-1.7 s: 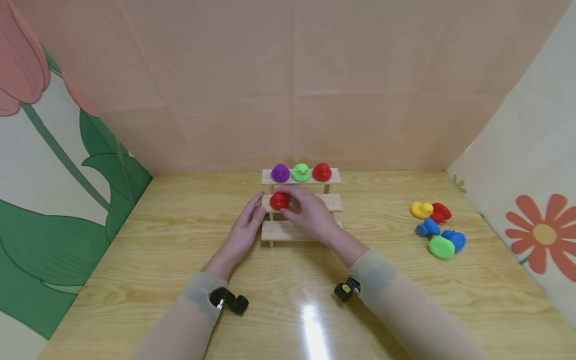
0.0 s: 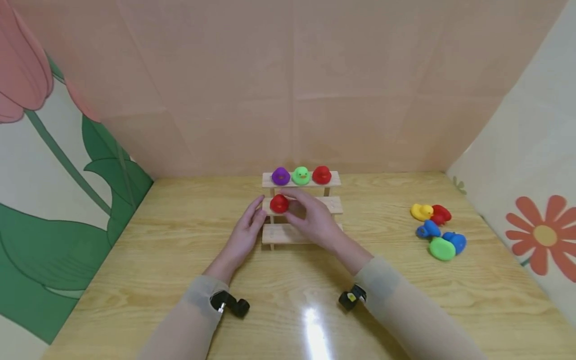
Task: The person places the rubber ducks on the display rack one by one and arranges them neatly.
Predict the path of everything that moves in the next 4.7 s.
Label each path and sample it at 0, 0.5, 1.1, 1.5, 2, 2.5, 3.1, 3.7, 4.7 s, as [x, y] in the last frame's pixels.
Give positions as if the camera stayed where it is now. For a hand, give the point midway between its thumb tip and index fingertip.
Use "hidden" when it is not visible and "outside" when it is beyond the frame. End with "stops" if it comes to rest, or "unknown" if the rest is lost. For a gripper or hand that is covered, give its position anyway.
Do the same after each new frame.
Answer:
blue rubber duck: [455, 242] [455, 242] [455, 242] [455, 242] [455, 242] [455, 242] [455, 242] [456, 239] [477, 231]
right hand: [293, 204] [325, 214] [386, 209] [427, 210] [456, 215] [471, 223] [473, 232] [468, 235] [486, 224]

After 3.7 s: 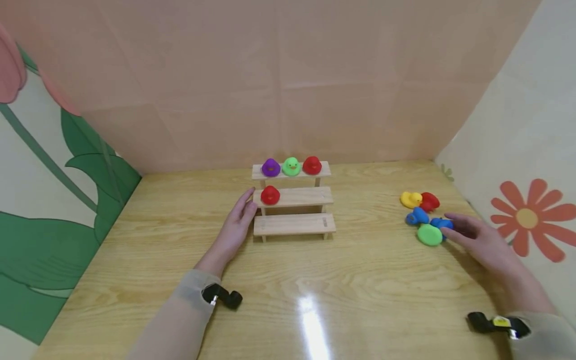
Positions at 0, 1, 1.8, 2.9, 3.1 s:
blue rubber duck: [443, 226] [463, 218] [473, 203] [378, 191] [364, 194]
right hand: [455, 222] [472, 211] [477, 194] [386, 187] [371, 191]

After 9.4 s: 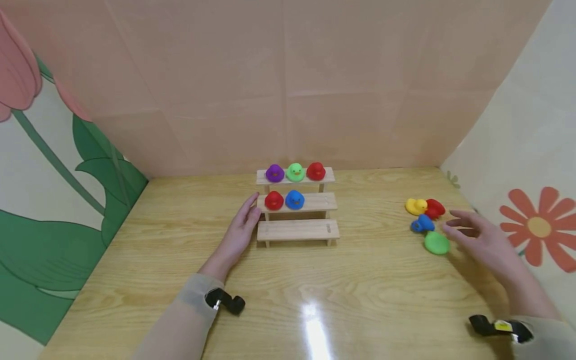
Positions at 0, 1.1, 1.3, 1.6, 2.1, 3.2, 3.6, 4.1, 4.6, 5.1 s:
green rubber duck: [436, 243] [435, 243] [435, 242] [435, 243] [439, 244] [440, 234] [434, 218] [415, 200] [381, 197] [354, 195]
right hand: [457, 220] [447, 233] [448, 235] [447, 236] [451, 237] [451, 229] [447, 214] [425, 197] [389, 196] [362, 196]

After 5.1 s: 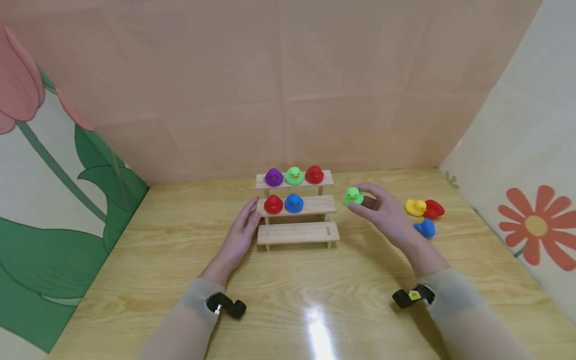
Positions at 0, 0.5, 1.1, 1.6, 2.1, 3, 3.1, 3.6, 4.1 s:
green rubber duck: [353, 197] [328, 198] [317, 202] stops
right hand: [360, 197] [338, 200] [329, 202] stops

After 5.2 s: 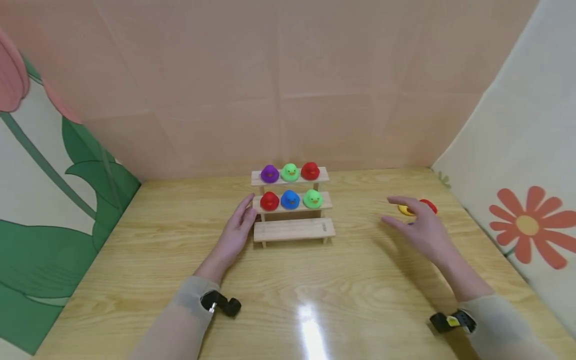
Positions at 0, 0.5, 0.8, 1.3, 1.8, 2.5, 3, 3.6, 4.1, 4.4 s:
blue rubber duck: [418, 226] [418, 226] [418, 227] [419, 227] [423, 227] [417, 224] [396, 219] [359, 219] [321, 225] [302, 228]
right hand: [396, 209] [419, 217] [420, 221] [422, 224] [429, 227] [418, 224] [401, 218] [368, 218] [329, 224] [310, 227]

